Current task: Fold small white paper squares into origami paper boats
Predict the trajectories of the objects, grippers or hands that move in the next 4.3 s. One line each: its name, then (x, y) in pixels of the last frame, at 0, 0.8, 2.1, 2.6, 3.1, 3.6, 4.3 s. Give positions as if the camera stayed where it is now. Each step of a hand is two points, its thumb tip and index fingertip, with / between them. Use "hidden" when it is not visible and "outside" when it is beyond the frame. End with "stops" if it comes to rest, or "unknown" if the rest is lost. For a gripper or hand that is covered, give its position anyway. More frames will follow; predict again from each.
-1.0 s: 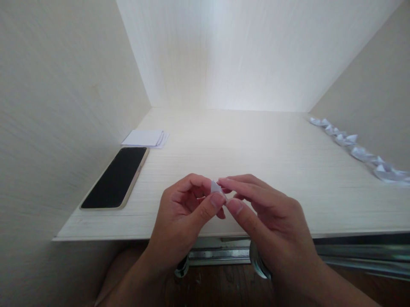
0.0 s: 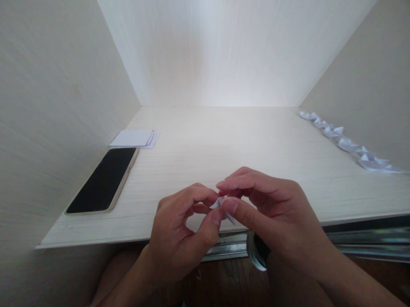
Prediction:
small folded white paper: (222, 206) (222, 200) (216, 197) (220, 204) (216, 220) (205, 204) (210, 204)
left hand: (219, 208)/(224, 207) (224, 207)/(229, 201) (217, 203)/(223, 201) (217, 206)/(225, 206) (209, 198)/(209, 213) (195, 177)/(196, 198) (207, 182)/(208, 199)
right hand: (218, 200)/(215, 193) (231, 198)/(224, 204) (220, 193)/(220, 199) (227, 207)/(222, 216) (221, 204)/(219, 209) (224, 207)/(221, 201) (220, 224)/(212, 204)

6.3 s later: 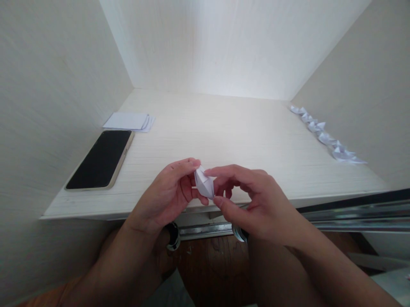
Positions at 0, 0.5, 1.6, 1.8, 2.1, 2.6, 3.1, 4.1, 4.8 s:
small folded white paper: (204, 183) (204, 180) (203, 158) (203, 157) (204, 159) (204, 159) (205, 168) (203, 174) (205, 175)
left hand: (204, 160)/(206, 177) (199, 158)/(203, 171) (186, 149)/(191, 153) (186, 155)/(194, 152) (188, 156)/(196, 152) (188, 157)/(198, 155) (193, 157)/(199, 162) (197, 154)/(202, 169) (196, 154)/(203, 172)
right hand: (219, 197)/(201, 178) (215, 192)/(206, 169) (210, 159)/(218, 149) (214, 162)/(221, 157) (216, 162)/(218, 157) (222, 157)/(217, 158) (218, 180)/(216, 174) (216, 186)/(203, 177) (220, 188)/(207, 173)

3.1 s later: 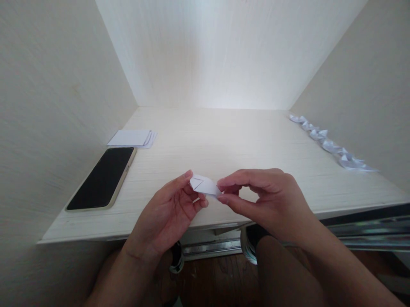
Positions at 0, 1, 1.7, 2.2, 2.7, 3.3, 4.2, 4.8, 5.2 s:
small folded white paper: (204, 185) (203, 192) (205, 193) (202, 192) (204, 195) (209, 186) (212, 175) (212, 176) (214, 178)
left hand: (193, 172)/(198, 179) (196, 170)/(201, 186) (195, 171)/(202, 190) (196, 169)/(202, 187) (198, 170)/(204, 189) (194, 170)/(196, 183) (194, 177)/(203, 172) (195, 177)/(204, 172) (197, 177)/(207, 173)
right hand: (218, 198)/(215, 192) (217, 204)/(202, 195) (221, 206)/(206, 191) (216, 211)/(213, 201) (220, 216)/(210, 216) (211, 201)/(212, 184) (219, 181)/(227, 175) (222, 177)/(226, 170) (222, 179)/(228, 169)

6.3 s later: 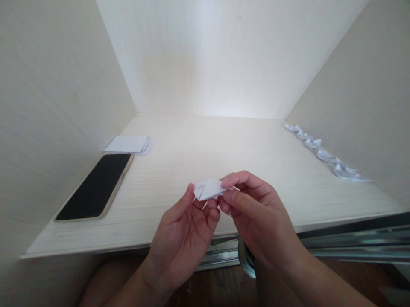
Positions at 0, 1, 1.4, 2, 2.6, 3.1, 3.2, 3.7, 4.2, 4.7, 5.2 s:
small folded white paper: (211, 189) (228, 212) (222, 224) (222, 225) (221, 221) (216, 218) (216, 219) (214, 213) (219, 225) (216, 216) (219, 207)
left hand: (194, 185)/(206, 183) (219, 221)/(214, 190) (215, 228)/(209, 203) (206, 230)/(208, 208) (216, 228)/(214, 210) (214, 220)/(215, 211) (214, 220)/(215, 212) (214, 219)/(217, 209) (218, 226)/(223, 227) (203, 211)/(208, 211) (200, 208)/(200, 204)
right hand: (220, 190)/(223, 185) (227, 195)/(234, 191) (217, 207)/(217, 204) (215, 203)/(218, 200) (214, 203)/(218, 198) (213, 206)/(218, 196) (215, 208)/(217, 200) (211, 202)/(218, 205) (211, 208)/(215, 207) (217, 205)/(215, 213) (230, 195)/(222, 205)

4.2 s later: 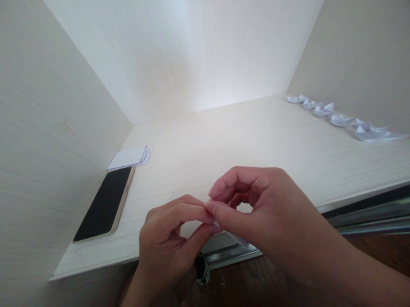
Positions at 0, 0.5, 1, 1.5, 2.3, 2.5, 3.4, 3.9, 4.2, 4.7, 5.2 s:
small folded white paper: (218, 223) (212, 214) (212, 204) (204, 188) (197, 189) (193, 191) (199, 192) (202, 204) (205, 197) (202, 188) (203, 190)
left hand: (220, 224)/(221, 225) (202, 210)/(202, 210) (196, 208)/(192, 205) (184, 198)/(184, 195) (181, 191)/(183, 183) (173, 193)/(178, 190) (182, 195)/(181, 185) (194, 208)/(198, 201) (204, 200)/(203, 201) (205, 193)/(200, 196) (204, 194)/(192, 184)
right hand: (206, 206)/(209, 205) (211, 202)/(209, 211) (215, 189)/(213, 201) (219, 179)/(213, 173) (211, 179)/(213, 175) (209, 180)/(212, 174) (218, 176)/(215, 171) (208, 188)/(211, 188) (207, 181)/(205, 194) (197, 189)/(200, 191) (196, 187)/(206, 201)

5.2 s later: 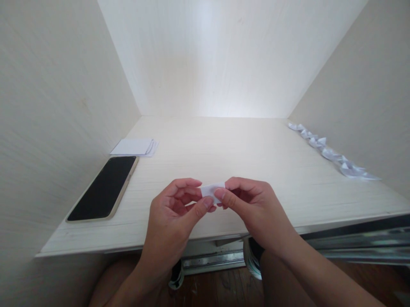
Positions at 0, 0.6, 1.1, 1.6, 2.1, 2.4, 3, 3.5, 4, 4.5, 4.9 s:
small folded white paper: (212, 193) (211, 192) (210, 191) (213, 195) (214, 189) (213, 191) (218, 193) (214, 206) (210, 206) (210, 198) (210, 197)
left hand: (212, 197)/(200, 185) (214, 197)/(207, 186) (213, 195)/(204, 181) (213, 200)/(208, 188) (214, 197)/(209, 178) (212, 198)/(205, 177) (216, 199)/(212, 195) (212, 201)/(210, 213) (210, 196)/(213, 206) (207, 197)/(205, 211) (207, 199)/(203, 217)
right hand: (210, 189)/(215, 203) (207, 190)/(217, 206) (211, 195)/(219, 212) (207, 203)/(222, 219) (212, 198)/(217, 212) (211, 201)/(218, 213) (211, 197)/(218, 209) (204, 213)/(219, 224) (198, 213)/(204, 224) (199, 206)/(207, 217) (202, 207)/(210, 208)

